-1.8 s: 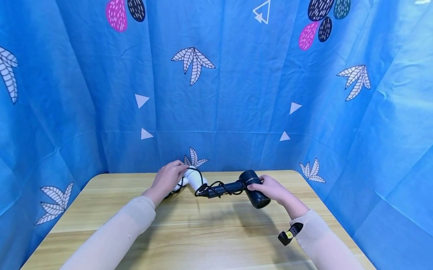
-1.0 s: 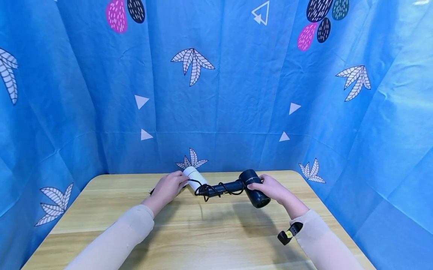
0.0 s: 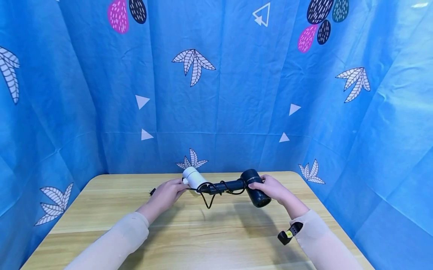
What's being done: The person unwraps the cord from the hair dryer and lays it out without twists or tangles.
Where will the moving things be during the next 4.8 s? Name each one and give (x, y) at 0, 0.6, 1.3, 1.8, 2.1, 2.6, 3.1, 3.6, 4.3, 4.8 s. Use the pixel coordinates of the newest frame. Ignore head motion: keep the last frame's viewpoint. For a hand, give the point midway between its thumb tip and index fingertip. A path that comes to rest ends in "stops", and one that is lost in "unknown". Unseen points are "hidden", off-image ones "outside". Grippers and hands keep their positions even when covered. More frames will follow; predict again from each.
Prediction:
left hand: (184, 191) (184, 195) (184, 196) (184, 195) (184, 193) (185, 189) (184, 186) (185, 182) (187, 174) (188, 169)

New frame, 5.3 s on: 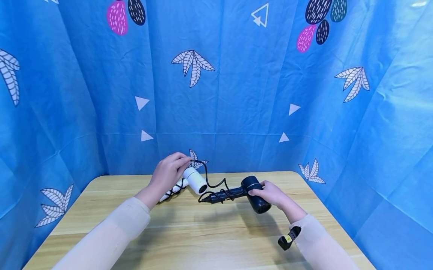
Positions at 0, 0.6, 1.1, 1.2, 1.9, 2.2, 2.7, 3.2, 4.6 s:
left hand: (188, 162) (189, 159) (188, 161) (188, 162) (184, 176) (181, 182) (182, 192) (181, 202) (179, 219)

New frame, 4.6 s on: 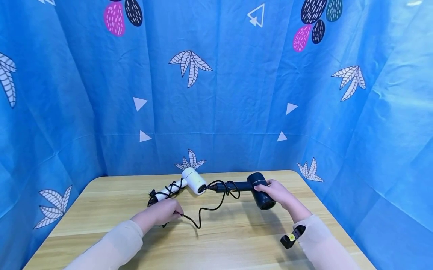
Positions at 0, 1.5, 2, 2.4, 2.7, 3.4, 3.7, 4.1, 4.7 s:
left hand: (178, 219) (164, 226) (162, 227) (163, 227) (163, 227) (166, 226) (168, 224) (172, 214) (181, 207)

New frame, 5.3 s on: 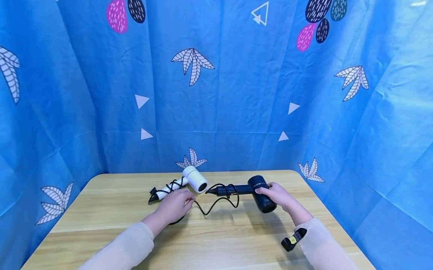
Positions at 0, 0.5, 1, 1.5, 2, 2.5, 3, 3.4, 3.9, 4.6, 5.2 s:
left hand: (191, 202) (199, 201) (207, 200) (211, 202) (215, 201) (215, 201) (215, 204) (214, 204) (212, 202) (205, 192) (200, 184)

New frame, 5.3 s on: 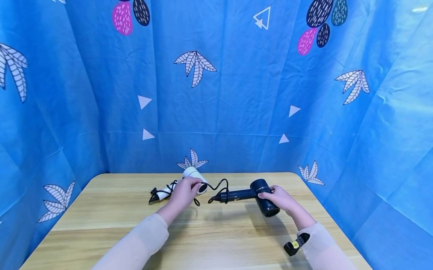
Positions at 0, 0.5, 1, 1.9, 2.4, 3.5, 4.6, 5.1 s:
black hair dryer with cord: (256, 194) (257, 195) (258, 195) (259, 192) (261, 192) (263, 192) (264, 197) (268, 199)
left hand: (199, 184) (197, 187) (196, 192) (197, 209) (196, 218) (192, 209) (183, 187) (174, 187)
right hand: (261, 194) (262, 195) (262, 194) (264, 192) (265, 192) (267, 193) (269, 196) (272, 198)

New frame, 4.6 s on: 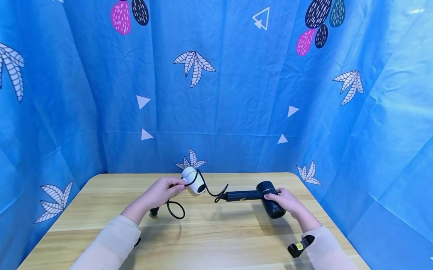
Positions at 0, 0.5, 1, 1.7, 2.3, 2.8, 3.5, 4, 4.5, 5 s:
black hair dryer with cord: (262, 197) (266, 198) (270, 198) (277, 200) (285, 202) (290, 205) (298, 206) (301, 209) (302, 211) (302, 212)
left hand: (182, 187) (173, 187) (166, 194) (160, 202) (156, 206) (149, 208) (141, 217) (139, 225) (138, 228) (139, 229)
right hand: (267, 196) (271, 197) (275, 197) (282, 201) (289, 203) (294, 207) (302, 208) (305, 208) stops

